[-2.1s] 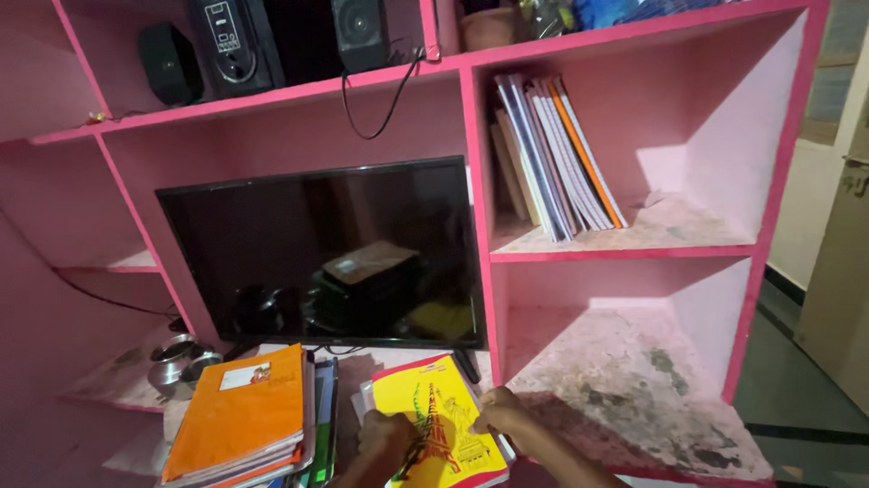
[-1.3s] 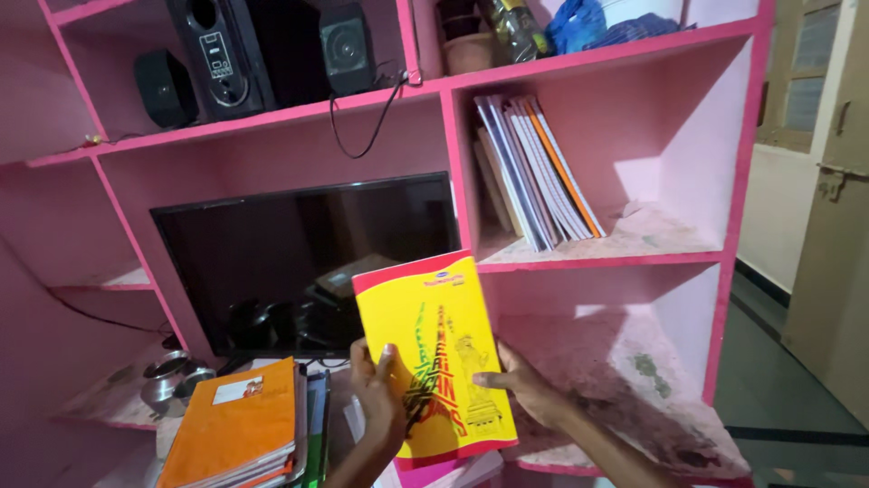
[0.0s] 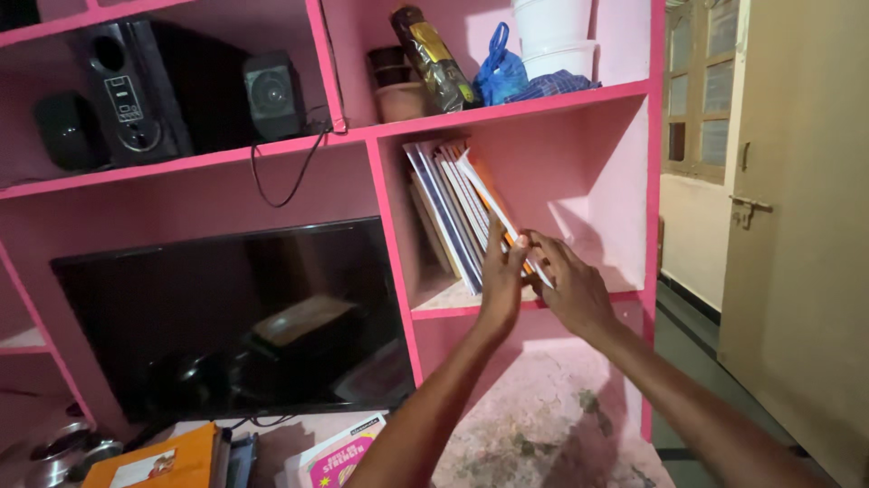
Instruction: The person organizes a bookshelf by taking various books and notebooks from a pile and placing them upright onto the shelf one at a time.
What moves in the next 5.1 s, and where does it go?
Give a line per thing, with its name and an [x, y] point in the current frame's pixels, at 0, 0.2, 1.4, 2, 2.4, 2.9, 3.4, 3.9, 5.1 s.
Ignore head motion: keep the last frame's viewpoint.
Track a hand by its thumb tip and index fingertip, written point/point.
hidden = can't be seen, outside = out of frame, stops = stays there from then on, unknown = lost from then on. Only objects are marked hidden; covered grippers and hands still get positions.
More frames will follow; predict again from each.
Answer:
left hand: [525, 240]/[495, 212] [536, 242]/[492, 194] [532, 244]/[494, 199] [527, 265]/[502, 208] [522, 264]/[502, 207] [505, 259]/[491, 204] [508, 259]/[488, 206] [503, 261]/[483, 208] outside/[334, 459]
right hand: [534, 277]/[531, 231] [530, 286]/[524, 227] [539, 277]/[533, 233] [527, 265]/[526, 236] [531, 267]/[525, 237] [531, 269]/[524, 237] [531, 269]/[524, 239] [528, 273]/[525, 240] [404, 473]/[406, 453]

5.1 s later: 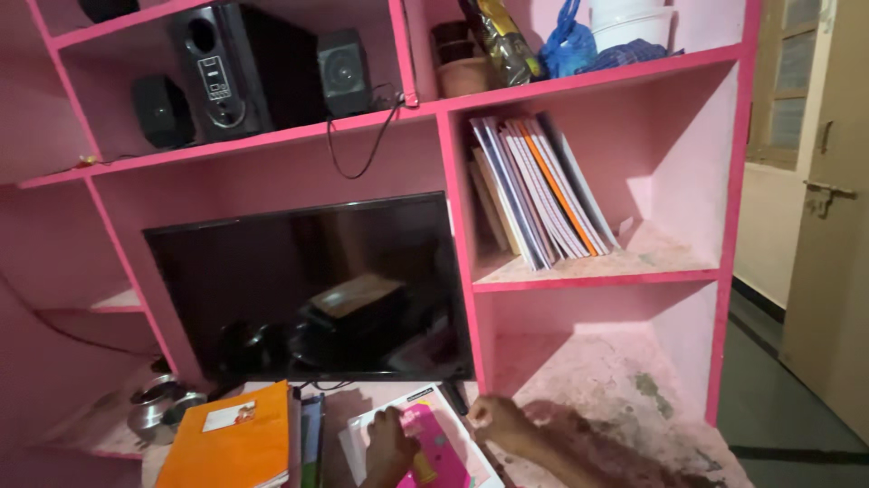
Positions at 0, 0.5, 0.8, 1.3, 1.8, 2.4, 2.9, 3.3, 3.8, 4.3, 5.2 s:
pink notebook with trophy design: [428, 447] [416, 453] [418, 454] [420, 453] [419, 451] [490, 345] [640, 198] [633, 182] [585, 180] stops
left hand: [414, 445]/[399, 416] [386, 454]/[362, 459] [421, 471]/[381, 465] [405, 460]/[379, 462] [386, 443]/[371, 439] [437, 352]/[421, 324] [650, 281]/[607, 206] [675, 243]/[639, 190] [623, 217]/[588, 174] [611, 218]/[580, 176] [591, 235]/[571, 182]
right hand: [470, 434]/[471, 416] [457, 466]/[456, 417] [463, 459]/[461, 416] [463, 473]/[464, 423] outside/[464, 435] [534, 407]/[529, 351] [665, 262]/[692, 225] [680, 250]/[666, 196] [609, 237]/[614, 185] [617, 251]/[600, 191] [605, 244]/[601, 204]

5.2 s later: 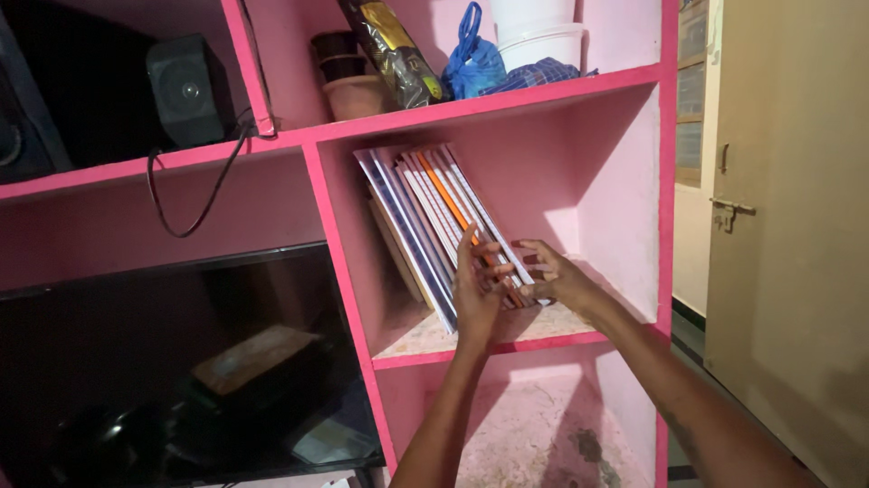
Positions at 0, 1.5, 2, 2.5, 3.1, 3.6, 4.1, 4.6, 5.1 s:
purple notebook with phone advertisement: outside outside outside outside outside outside [492, 251] [532, 231] [517, 218]
left hand: [503, 288]/[474, 227] [497, 290]/[485, 246] [357, 473]/[356, 431] outside outside outside [452, 369]/[403, 290] [568, 321]/[527, 253] [557, 305]/[509, 229]
right hand: [521, 295]/[515, 246] [528, 289]/[528, 235] [479, 397]/[472, 379] outside outside outside/[380, 462] [550, 331]/[560, 299] [589, 312]/[583, 296] [564, 294]/[548, 246]

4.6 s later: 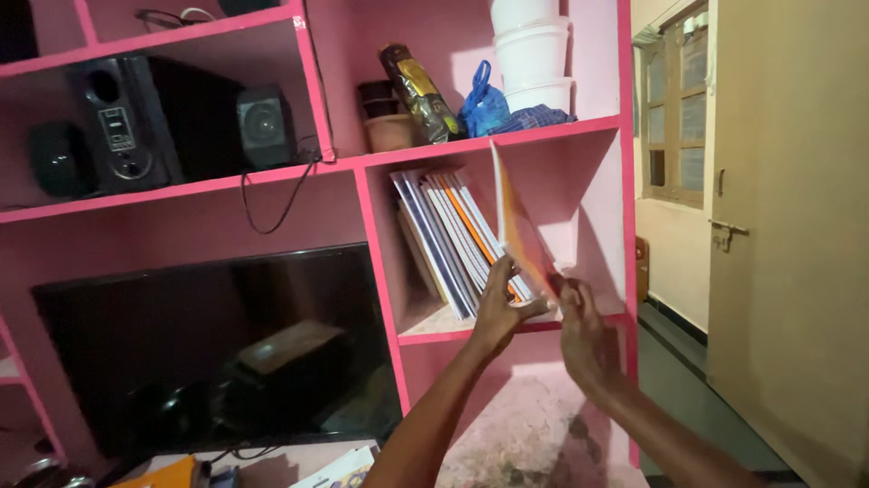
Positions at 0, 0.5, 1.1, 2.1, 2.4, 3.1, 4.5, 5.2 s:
purple notebook with phone advertisement: [524, 233] [513, 224] [504, 234] [499, 233] stops
yellow and purple patterned notebook: [339, 472] [339, 472] [339, 472] [339, 472] [339, 472] [339, 472] outside outside
left hand: [551, 306]/[521, 252] [544, 293]/[507, 233] [538, 299]/[509, 233] [531, 296]/[501, 239] [532, 297]/[501, 241] [519, 318]/[500, 276] outside outside
right hand: [570, 300]/[566, 289] [551, 286]/[539, 247] [531, 299]/[531, 247] [536, 297]/[531, 274] [540, 294]/[530, 276] [529, 294]/[531, 261] outside outside

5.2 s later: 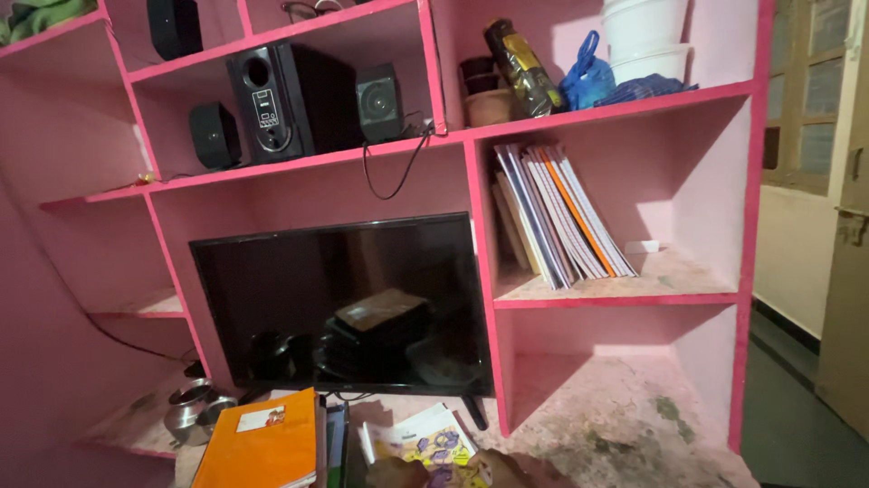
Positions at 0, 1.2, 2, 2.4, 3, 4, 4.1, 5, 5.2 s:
yellow and purple patterned notebook: [432, 450] [469, 379] [638, 202] [613, 203] [621, 213] [619, 209] stops
left hand: [422, 476]/[416, 463] [416, 382]/[414, 373] [698, 281]/[641, 211] [647, 237]/[600, 195] [634, 226]/[605, 188] [613, 240]/[608, 196] [611, 236]/[609, 193] [527, 342]/[536, 323] [460, 413]/[456, 397]
right hand: outside/[476, 462] [487, 423]/[482, 396] [683, 271]/[678, 221] [644, 262]/[642, 213] [658, 292]/[640, 243] [646, 282]/[639, 254] [646, 281]/[644, 250] [614, 337]/[611, 325] [535, 393]/[535, 393]

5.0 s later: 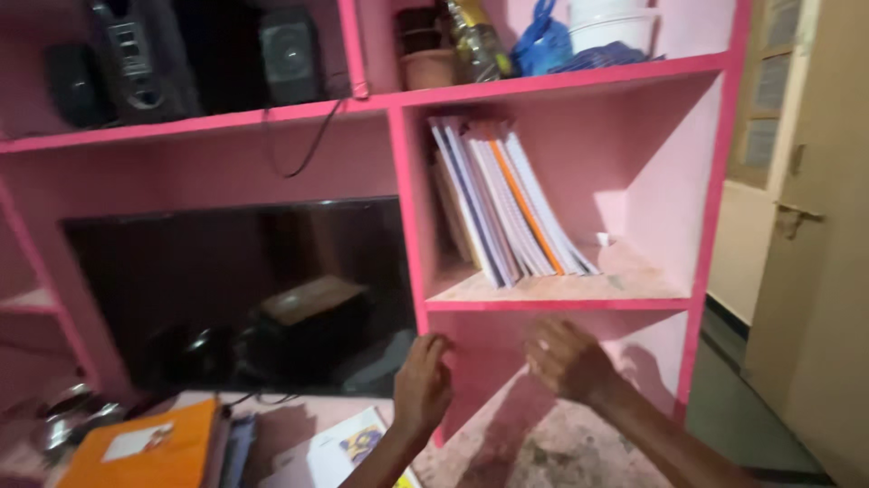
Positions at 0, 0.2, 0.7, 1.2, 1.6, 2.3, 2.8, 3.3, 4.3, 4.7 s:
patterned notebook with white sheet on its cover: [346, 458] [346, 458] outside outside outside [403, 475] [623, 199] [568, 207] [573, 209] [567, 199]
left hand: [440, 367]/[450, 344] [370, 445]/[367, 426] outside outside [307, 475]/[292, 467] [400, 346]/[378, 331] [614, 271]/[560, 194] [620, 260]/[564, 204] [566, 221]/[533, 167] [573, 265]/[528, 186]
right hand: [535, 362]/[531, 348] [455, 419]/[455, 418] outside/[400, 475] outside/[403, 472] outside/[407, 437] [486, 394]/[513, 377] [638, 265]/[649, 237] [605, 257]/[611, 242] [589, 278]/[589, 239] [583, 275]/[578, 247]

